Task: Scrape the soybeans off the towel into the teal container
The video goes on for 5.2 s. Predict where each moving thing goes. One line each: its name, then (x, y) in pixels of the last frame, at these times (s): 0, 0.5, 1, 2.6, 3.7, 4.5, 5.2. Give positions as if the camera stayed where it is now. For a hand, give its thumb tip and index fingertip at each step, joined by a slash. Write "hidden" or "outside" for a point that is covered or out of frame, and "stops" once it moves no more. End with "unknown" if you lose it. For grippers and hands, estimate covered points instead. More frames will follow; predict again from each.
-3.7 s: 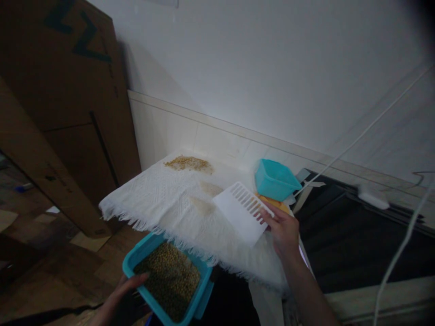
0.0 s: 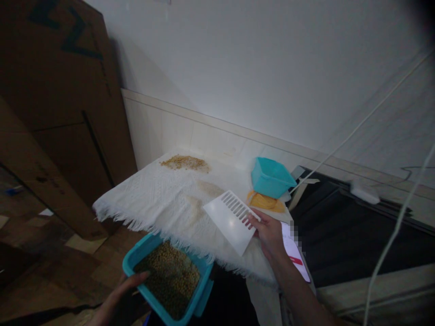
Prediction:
white slotted plastic scraper: (231, 220) (212, 243) (226, 216) (216, 218) (210, 206) (192, 217) (182, 238)
right hand: (246, 213)/(246, 208) (228, 229)/(226, 223) (239, 209)/(240, 205) (227, 211)/(229, 207) (222, 197)/(223, 193) (215, 229)/(199, 222) (215, 249)/(196, 245)

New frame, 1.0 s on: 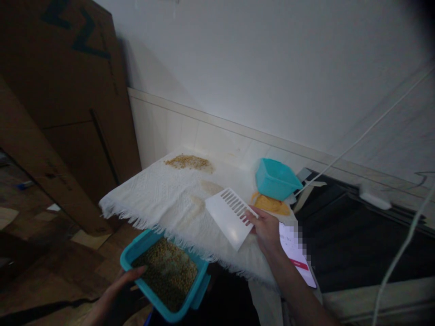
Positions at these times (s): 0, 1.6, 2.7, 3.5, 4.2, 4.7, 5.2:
white slotted plastic scraper: (230, 216) (220, 219) (214, 206) (197, 217) (186, 238) (229, 221) (212, 249)
right hand: (244, 210)/(244, 206) (231, 212)/(233, 208) (226, 198)/(227, 194) (220, 230)/(204, 222) (220, 250)/(201, 245) (244, 212)/(244, 207) (226, 232)/(224, 227)

